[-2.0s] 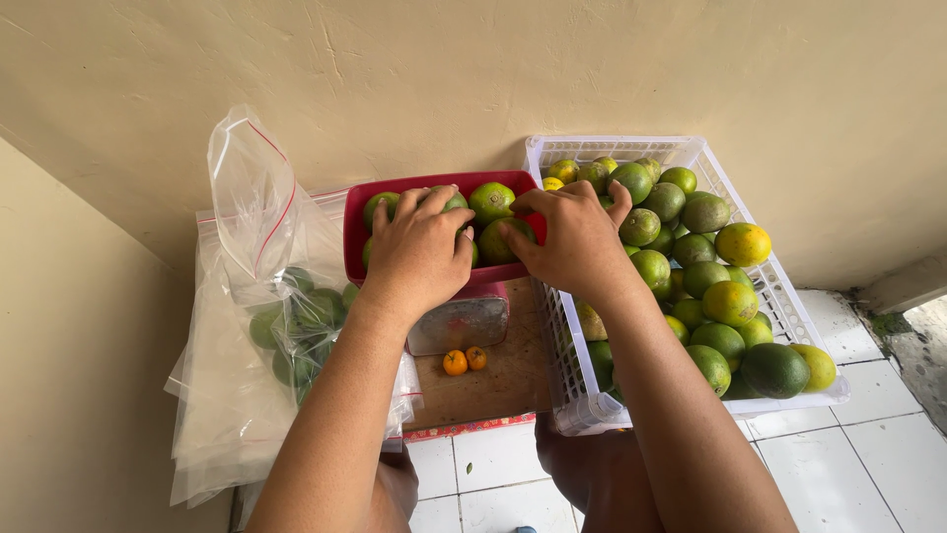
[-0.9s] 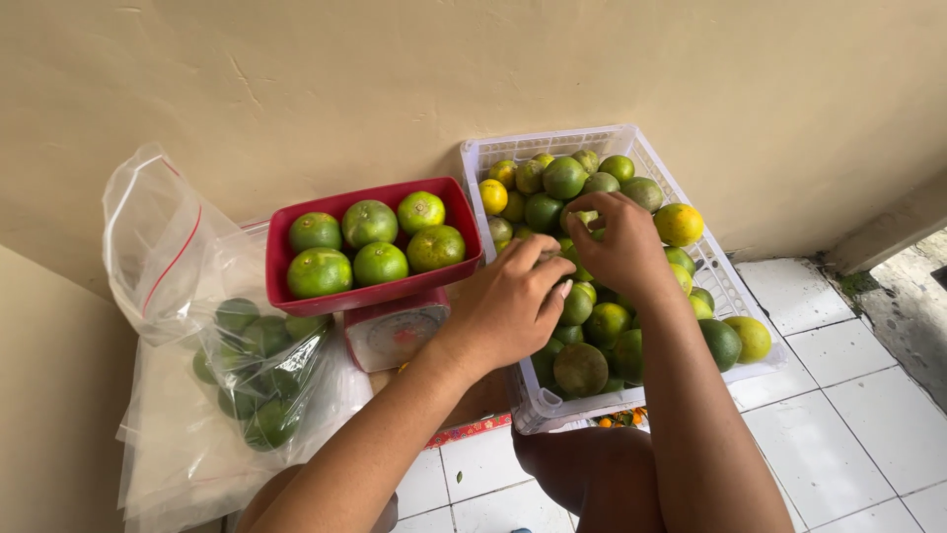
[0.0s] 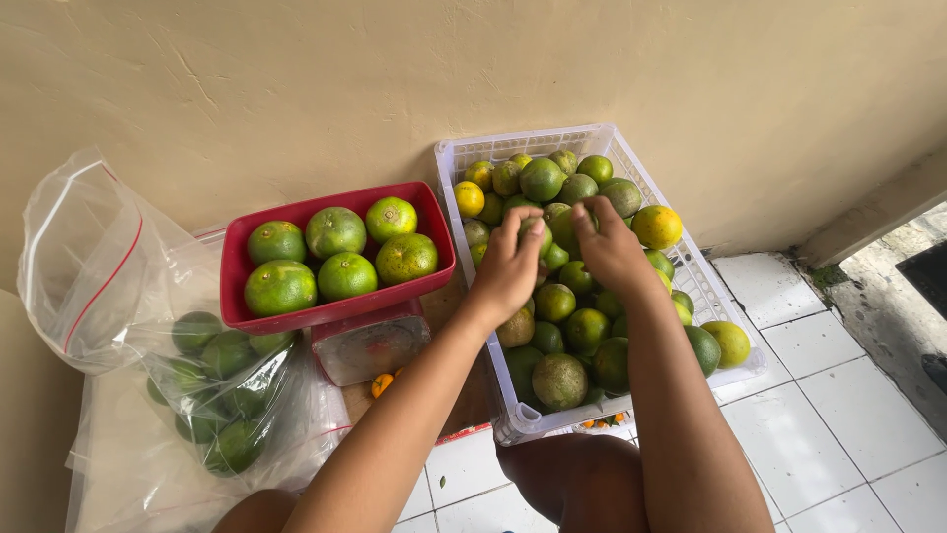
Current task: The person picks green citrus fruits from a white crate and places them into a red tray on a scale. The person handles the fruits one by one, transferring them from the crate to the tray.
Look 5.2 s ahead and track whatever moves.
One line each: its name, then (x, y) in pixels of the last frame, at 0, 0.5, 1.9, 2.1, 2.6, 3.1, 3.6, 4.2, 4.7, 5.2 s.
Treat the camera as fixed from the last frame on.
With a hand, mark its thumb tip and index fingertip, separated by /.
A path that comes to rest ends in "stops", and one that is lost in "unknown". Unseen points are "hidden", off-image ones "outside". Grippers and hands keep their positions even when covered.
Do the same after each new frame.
small green citrus fruit: (533, 235) (511, 228) (517, 234) (517, 232) (510, 226) (512, 226) (515, 228) (512, 226) (520, 237) (514, 230)
large green citrus fruit: (570, 228) (567, 230) (569, 231) (569, 230) (566, 224) (568, 223) (568, 216) (585, 211) (586, 224) (562, 226)
left hand: (537, 220)/(538, 217) (543, 226)/(509, 212) (493, 202)/(524, 207) (502, 199)/(521, 205) (534, 231)/(510, 199) (540, 233)/(510, 204) (544, 232)/(502, 209) (539, 218)/(520, 195) (501, 202)/(530, 212) (493, 205)/(517, 204)
right hand: (579, 208)/(577, 204) (572, 181)/(547, 213) (601, 185)/(556, 206) (603, 180)/(557, 206) (538, 245)/(557, 200) (546, 244)/(561, 198) (537, 222)/(570, 197) (585, 184)/(578, 188) (615, 187)/(571, 206) (555, 224)/(555, 205)

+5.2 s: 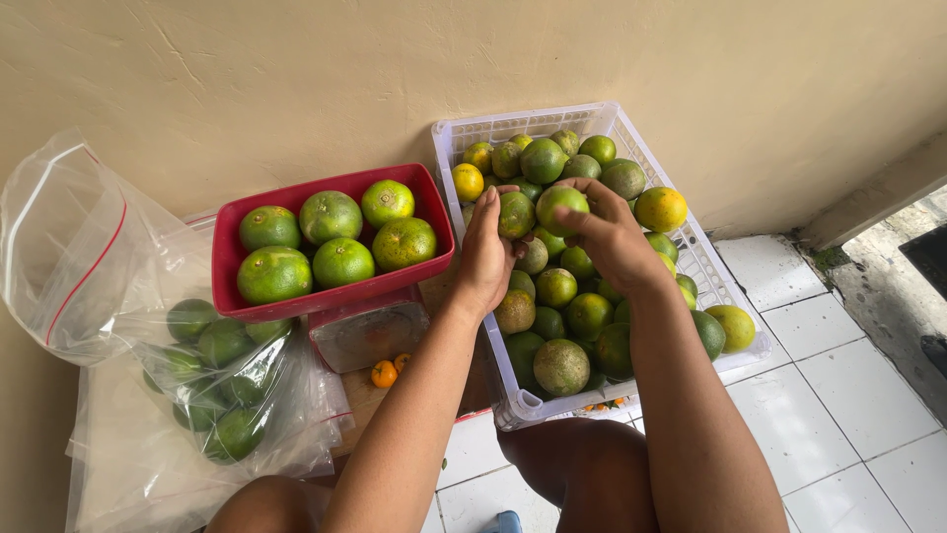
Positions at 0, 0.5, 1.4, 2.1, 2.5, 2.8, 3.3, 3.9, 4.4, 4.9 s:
small green citrus fruit: (513, 215) (515, 212) (515, 215) (516, 210) (516, 211) (516, 207) (522, 203) (522, 208) (539, 224) (540, 228)
large green citrus fruit: (562, 210) (570, 208) (578, 203) (569, 209) (574, 206) (579, 204) (591, 199) (589, 200) (594, 200) (583, 204)
left hand: (492, 189)/(516, 188) (504, 189)/(521, 183) (494, 187)/(521, 181) (543, 222)/(517, 182) (545, 217)/(517, 178) (543, 213)/(502, 181) (546, 212)/(514, 168) (551, 217)/(520, 176) (566, 239)/(541, 197) (559, 246)/(537, 206)
right hand: (555, 209)/(556, 188) (538, 229)/(566, 182) (620, 164)/(569, 171) (544, 230)/(580, 184) (545, 223)/(576, 180) (548, 217)/(576, 178) (596, 166)/(579, 167) (559, 208)/(585, 170) (594, 175)/(597, 171) (560, 197)/(583, 177)

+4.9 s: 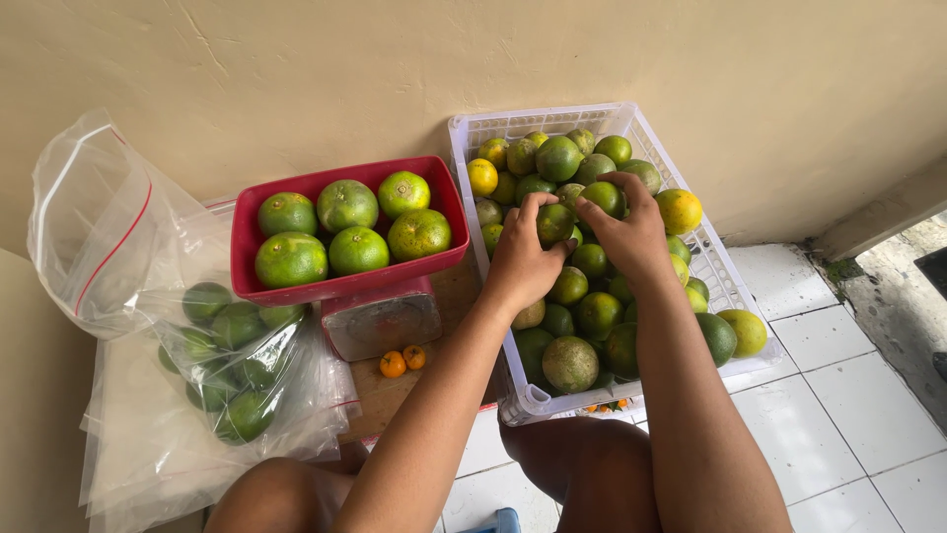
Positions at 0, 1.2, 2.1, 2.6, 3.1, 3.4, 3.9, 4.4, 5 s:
small green citrus fruit: (555, 225) (530, 204) (518, 200) (522, 203) (538, 211) (545, 213) (537, 206) (525, 212) (533, 205)
large green citrus fruit: (599, 203) (574, 234) stops
brownish-green citrus fruit: (527, 311) (527, 311) (527, 311) (558, 260) (587, 207) (601, 210) (596, 209) (579, 272) (573, 264)
left hand: (573, 244)/(553, 203) (551, 215)/(521, 179) (542, 202)/(508, 173) (544, 199)/(515, 179) (538, 190)/(546, 180) (524, 190)/(549, 178) (564, 227)/(546, 168) (540, 215)/(537, 195) (526, 196)/(532, 175)
right hand: (576, 194)/(599, 176) (574, 235)/(586, 206) (553, 285)/(555, 259) (539, 277)/(546, 240) (617, 184)/(560, 221) (625, 175)/(586, 184) (568, 236)/(586, 179) (552, 295)/(556, 253) (615, 289)/(637, 234)

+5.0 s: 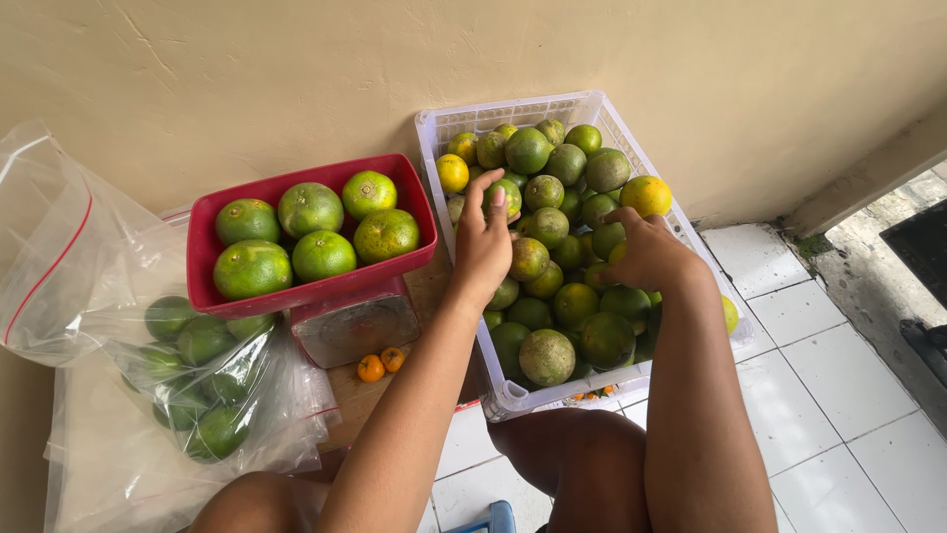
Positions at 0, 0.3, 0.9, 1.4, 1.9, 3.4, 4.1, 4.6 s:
small green citrus fruit: (502, 200) (500, 201) (474, 189) (510, 201) (504, 199) (516, 196) (522, 197) (527, 198)
dark green citrus fruit: (610, 241) (607, 240) (602, 236) (598, 233) (572, 207) (570, 206) (566, 242) hidden
left hand: (493, 191)/(499, 169) (496, 194)/(491, 174) (481, 191)/(467, 162) (501, 193)/(513, 173) (485, 193)/(497, 169) (498, 193)/(504, 159) (507, 190)/(511, 171) (515, 189)/(515, 168)
right hand: (590, 280)/(610, 223) (579, 205)/(597, 207) (588, 207)/(572, 189) (581, 252)/(593, 217) (558, 232)/(569, 179) (596, 176)/(563, 177) (547, 247)/(547, 220) (523, 224)/(527, 168)

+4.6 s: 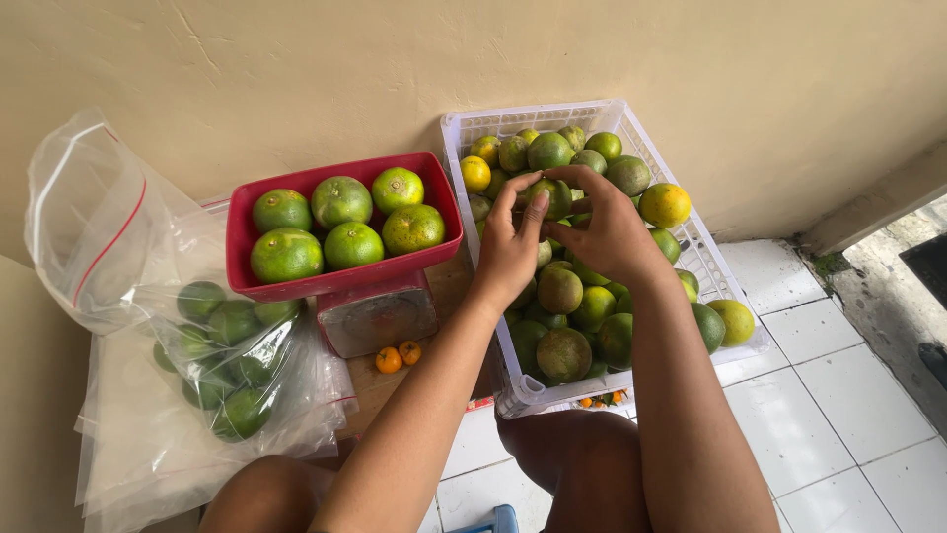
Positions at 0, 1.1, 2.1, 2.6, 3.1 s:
small green citrus fruit: (549, 198) (369, 197) (360, 201) (311, 212) (311, 212)
clear zip bag of green citrus: (185, 299) (185, 299) (185, 299) (185, 299) (197, 322)
left hand: (538, 189)/(538, 170) (321, 220)/(320, 200) (305, 235)/(290, 190) outside (111, 283)/(112, 260)
right hand: (544, 224)/(550, 170) (377, 212)/(369, 182) (360, 214)/(349, 176) (135, 329)/(66, 241) (174, 386)/(139, 373)

